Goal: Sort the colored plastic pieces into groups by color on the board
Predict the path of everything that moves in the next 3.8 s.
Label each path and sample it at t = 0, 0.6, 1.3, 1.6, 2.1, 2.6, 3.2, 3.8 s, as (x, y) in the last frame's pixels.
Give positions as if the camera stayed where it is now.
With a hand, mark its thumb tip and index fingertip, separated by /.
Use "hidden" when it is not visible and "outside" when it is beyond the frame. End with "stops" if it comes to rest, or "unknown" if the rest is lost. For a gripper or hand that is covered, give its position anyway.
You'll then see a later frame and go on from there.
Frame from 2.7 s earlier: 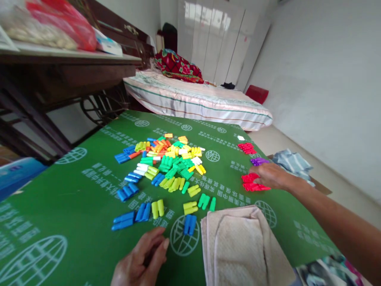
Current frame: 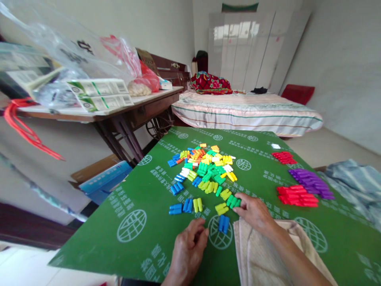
green double peg piece: (232, 202) (231, 203) (230, 200) (229, 199) (216, 199) (208, 200) stops
green single peg piece: (238, 203) (237, 204) (237, 203) (236, 202) (223, 201) (214, 200) (228, 197) (228, 197)
lime double peg piece: (221, 209) (221, 209) (221, 209) (221, 209) (214, 212) stops
left hand: (206, 230)/(207, 225) (205, 231)/(205, 225) (204, 229)/(204, 225) (205, 230)/(204, 224) (206, 232)/(206, 227) (212, 237)/(213, 235) (213, 184)/(214, 189) (177, 158)/(177, 160)
right hand: (237, 208)/(233, 201) (235, 204)/(233, 198) (234, 205)/(233, 203) (234, 205)/(234, 204) (221, 203)/(222, 205) (215, 206)/(210, 199) (223, 176)/(222, 174) (222, 174)/(222, 171)

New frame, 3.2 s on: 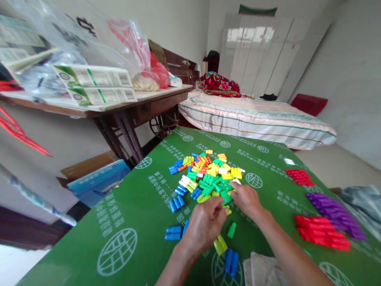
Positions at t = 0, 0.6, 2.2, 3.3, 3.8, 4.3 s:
green triple peg piece: hidden (225, 182) (295, 189) (295, 190) (292, 187) (292, 191)
left hand: (226, 209)/(225, 214) (182, 166)/(181, 168) (178, 167)/(173, 168) stops
right hand: (232, 193)/(230, 189) (231, 190)/(230, 185) (300, 192)/(298, 189) (296, 193)/(294, 189) (293, 188)/(293, 186) (304, 175)/(305, 177)

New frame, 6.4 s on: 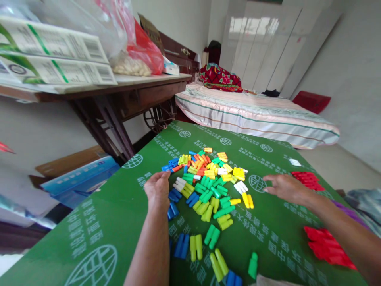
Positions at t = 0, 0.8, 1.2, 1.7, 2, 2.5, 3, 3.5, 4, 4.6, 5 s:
green triple peg piece: hidden hidden (203, 193) (203, 193) (205, 193) (235, 177) (246, 192) (240, 189) stops
green multi-peg piece: hidden hidden hidden (189, 178) (189, 178) (189, 178) (189, 178) (189, 178) (189, 178) (188, 178) (195, 170)
left hand: (170, 171)/(169, 173) (172, 172)/(171, 174) (172, 172)/(171, 173) (172, 171)/(171, 172) (173, 171)/(172, 173) (173, 171)/(172, 173) (174, 172)/(173, 173) (173, 172)/(173, 175) (171, 173)/(173, 175) (180, 184)/(183, 182) (178, 183)/(180, 182)
right hand: (266, 189)/(262, 182) (207, 205)/(204, 203) (210, 209)/(209, 215) (212, 203)/(210, 206) (206, 202)/(207, 194) (236, 180)/(229, 175) (244, 188)/(239, 185) (200, 229)/(201, 218) (205, 221)/(202, 215) (193, 184)/(191, 181) (198, 171)/(196, 165)

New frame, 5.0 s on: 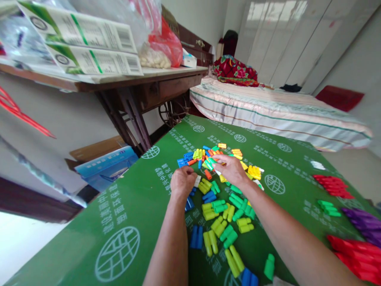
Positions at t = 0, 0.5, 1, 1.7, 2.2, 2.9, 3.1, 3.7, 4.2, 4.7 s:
green multi-peg piece: (210, 164) (252, 163) (243, 157) (286, 177) (291, 175) (313, 184) (315, 186) (319, 189) (321, 189) (324, 188)
white single peg piece: (218, 171) (253, 174) (227, 182) stops
left hand: (193, 175)/(194, 174) (194, 171)/(194, 173) (194, 171)/(194, 172) (196, 167)/(194, 171) stops
right hand: (213, 165)/(211, 158) (256, 166)/(253, 161) (248, 160)/(245, 155) (289, 172)/(284, 172) (289, 180)/(283, 174) (308, 184)/(304, 181) (311, 186)/(308, 183) (314, 187)/(312, 186) (278, 186)/(273, 181) (260, 187)/(259, 186)

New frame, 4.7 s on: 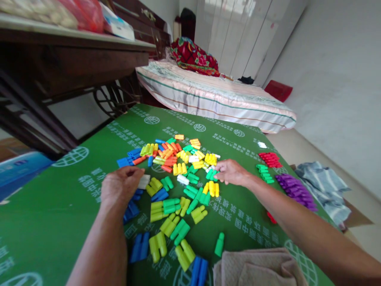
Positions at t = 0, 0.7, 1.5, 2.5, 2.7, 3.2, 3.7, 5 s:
green triple peg piece: (213, 175) (240, 182) (261, 176) stops
green triple peg piece: hidden hidden hidden (205, 198) (205, 198) (199, 198) (190, 176) (241, 166)
white double peg piece: (144, 181) (144, 180) (145, 181) (145, 181) (145, 182) (145, 181) (148, 180) (153, 173)
left hand: (142, 170)/(141, 173) (142, 169)/(140, 171) (143, 170)/(141, 172) (144, 170)/(142, 173) (143, 171)/(141, 174) (144, 172)/(142, 174) (154, 167)/(153, 166) (153, 168)/(153, 167)
right hand: (216, 177)/(215, 177) (245, 196)/(245, 195) (259, 184)/(257, 176) (244, 184)/(240, 179) (221, 199)/(214, 195) (206, 204)/(204, 199) (198, 172)/(199, 182) (246, 169)/(237, 167)

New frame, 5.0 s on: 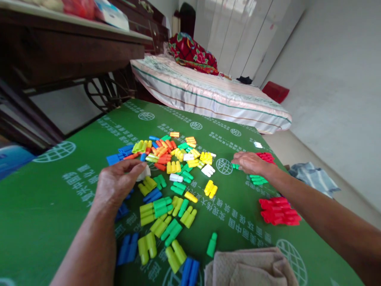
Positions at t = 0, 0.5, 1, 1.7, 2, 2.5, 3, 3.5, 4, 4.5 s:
green triple peg piece: (236, 166) (247, 168) (250, 170) stops
green double peg piece: (160, 181) (160, 181) (160, 181) (160, 181) (160, 181) (160, 181) (160, 181) (160, 181) (161, 172) (161, 171)
green multi-peg piece: (187, 176) (187, 176) (187, 176) (187, 176) (187, 176) (187, 176) (187, 176) (188, 176) (173, 181) (174, 180)
left hand: (144, 167)/(144, 165) (144, 166)/(144, 165) (144, 168)/(144, 166) (145, 168)/(144, 167) (144, 168)/(144, 170) (144, 169)/(144, 171) (144, 169)/(144, 172) (144, 168)/(144, 169) (162, 179)/(159, 165) (160, 173)/(158, 167)
right hand: (241, 169)/(232, 167) (244, 168)/(244, 166) (247, 170)/(247, 168) (236, 162)/(234, 161) (234, 168)/(232, 167) (227, 168)/(227, 169) (192, 175)/(186, 175) (189, 181)/(186, 177) (172, 188)/(172, 182) (172, 187)/(172, 179)

